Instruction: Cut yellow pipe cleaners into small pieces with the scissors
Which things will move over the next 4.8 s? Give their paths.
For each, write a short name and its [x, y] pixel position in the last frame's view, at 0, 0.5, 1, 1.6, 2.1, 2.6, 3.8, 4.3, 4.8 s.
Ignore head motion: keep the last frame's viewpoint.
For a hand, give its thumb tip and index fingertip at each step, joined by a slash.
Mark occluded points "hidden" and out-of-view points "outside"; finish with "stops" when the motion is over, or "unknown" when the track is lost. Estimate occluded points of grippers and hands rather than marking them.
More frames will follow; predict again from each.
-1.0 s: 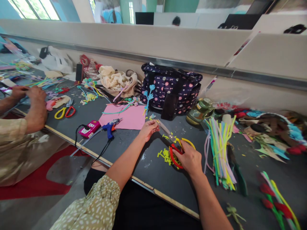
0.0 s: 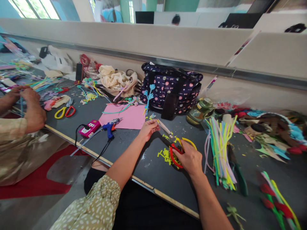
scissors with red and yellow handles: [174, 139] [174, 139] [173, 140] [176, 138] [179, 138] [182, 138] [185, 136] [185, 137] [187, 138]
left hand: [160, 123]/[159, 123] [160, 124]/[158, 124] [160, 124]/[157, 123] [157, 121]/[155, 121] [160, 127]/[160, 128] [155, 124]/[155, 122] [156, 121]/[155, 121] [164, 135]/[161, 134] [163, 128]/[162, 129]
right hand: [174, 149]/[179, 141] [174, 149]/[179, 141] [174, 149]/[179, 143] [175, 147]/[183, 145] [179, 145]/[186, 145] [181, 144]/[188, 144] [184, 142]/[189, 143] stops

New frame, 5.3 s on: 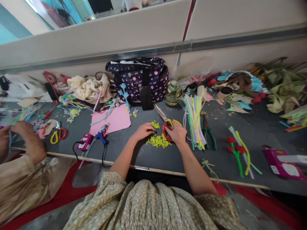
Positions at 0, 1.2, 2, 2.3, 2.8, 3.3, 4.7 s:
scissors with red and yellow handles: [167, 122] [158, 128] [156, 130] stops
short yellow pipe cleaner piece: [155, 132] [139, 120] stops
left hand: [155, 133]/[157, 133] [139, 120]/[139, 119] [140, 120]/[140, 121] stops
right hand: [166, 126]/[171, 123] [159, 133]/[163, 127] [157, 135]/[160, 129] [157, 135]/[160, 128] [157, 135]/[159, 130] [157, 135]/[161, 133] [157, 135]/[162, 134]

